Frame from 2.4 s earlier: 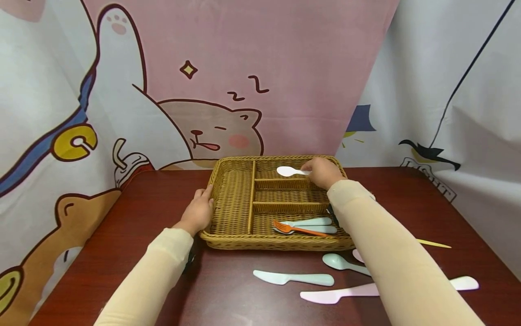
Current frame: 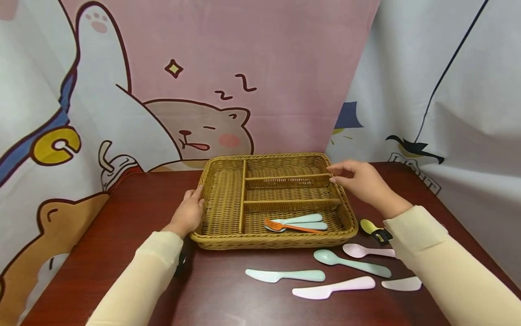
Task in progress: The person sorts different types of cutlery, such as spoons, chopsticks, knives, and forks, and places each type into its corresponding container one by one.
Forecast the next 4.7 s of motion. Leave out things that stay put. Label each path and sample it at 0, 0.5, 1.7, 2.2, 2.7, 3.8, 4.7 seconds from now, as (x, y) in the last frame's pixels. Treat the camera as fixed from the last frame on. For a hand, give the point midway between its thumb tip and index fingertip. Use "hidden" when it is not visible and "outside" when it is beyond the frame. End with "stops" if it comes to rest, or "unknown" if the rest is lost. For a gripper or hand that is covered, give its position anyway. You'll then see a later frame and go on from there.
mint green plastic spoon: (349, 263) (349, 263) (349, 263) (349, 263) (349, 263) (350, 261) (342, 251)
right hand: (335, 175) (355, 198) (371, 259) (374, 267) (372, 271) (372, 268) (365, 260)

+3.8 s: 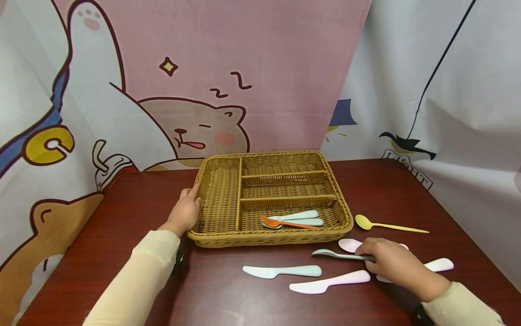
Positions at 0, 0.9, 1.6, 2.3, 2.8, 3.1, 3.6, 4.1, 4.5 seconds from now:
mint green plastic spoon: (345, 256) (337, 246) (329, 221) (312, 196) (304, 183) (300, 175) (292, 168) (289, 164) (285, 164)
right hand: (367, 263) (360, 255) (352, 231) (335, 205) (323, 189) (319, 181) (309, 173) (305, 168) (301, 167)

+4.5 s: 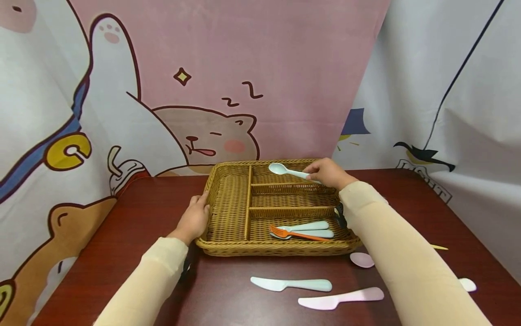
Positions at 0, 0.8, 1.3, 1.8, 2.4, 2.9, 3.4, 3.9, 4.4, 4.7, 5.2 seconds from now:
right hand: (311, 176) (304, 177) (304, 177) (310, 172) (319, 162) (334, 165) (348, 182) (365, 203) (386, 224) (393, 232) (398, 247)

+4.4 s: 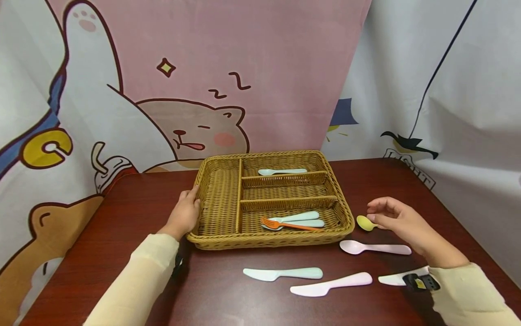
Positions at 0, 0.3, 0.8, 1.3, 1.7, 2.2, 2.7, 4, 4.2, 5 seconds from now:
pink plastic spoon: (374, 247) (374, 247) (374, 247) (374, 247) (374, 247) (374, 247) (376, 247) (367, 215) (360, 209) (324, 178)
right hand: (374, 213) (381, 221) (385, 235) (390, 246) (391, 251) (390, 253) (393, 252) (382, 222) (376, 216) (340, 182)

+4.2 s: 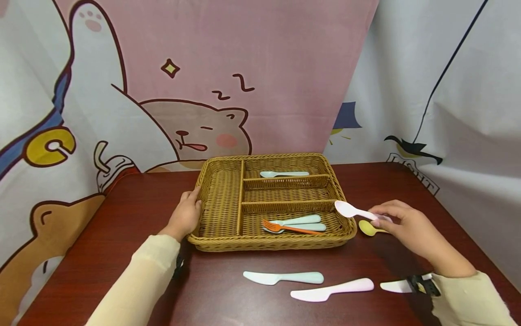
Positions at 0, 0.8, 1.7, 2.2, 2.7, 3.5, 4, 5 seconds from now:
pink plastic spoon: (363, 214) (327, 181) (302, 162) (291, 164) (287, 166) (285, 169) (283, 173) hidden
right hand: (378, 220) (342, 186) (319, 167) (309, 168) (304, 170) (302, 172) (302, 172) (316, 156)

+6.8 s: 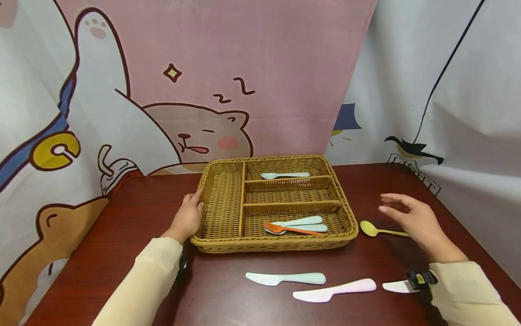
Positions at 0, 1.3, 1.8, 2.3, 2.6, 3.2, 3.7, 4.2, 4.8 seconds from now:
yellow long-handled spoon: (392, 232) (392, 232) (392, 232) (395, 232) (394, 233) (393, 234) (394, 224) (392, 217) (390, 205)
right hand: (387, 202) (411, 229) (415, 235) (415, 238) (413, 239) (412, 239) (414, 234) (412, 228) (407, 217)

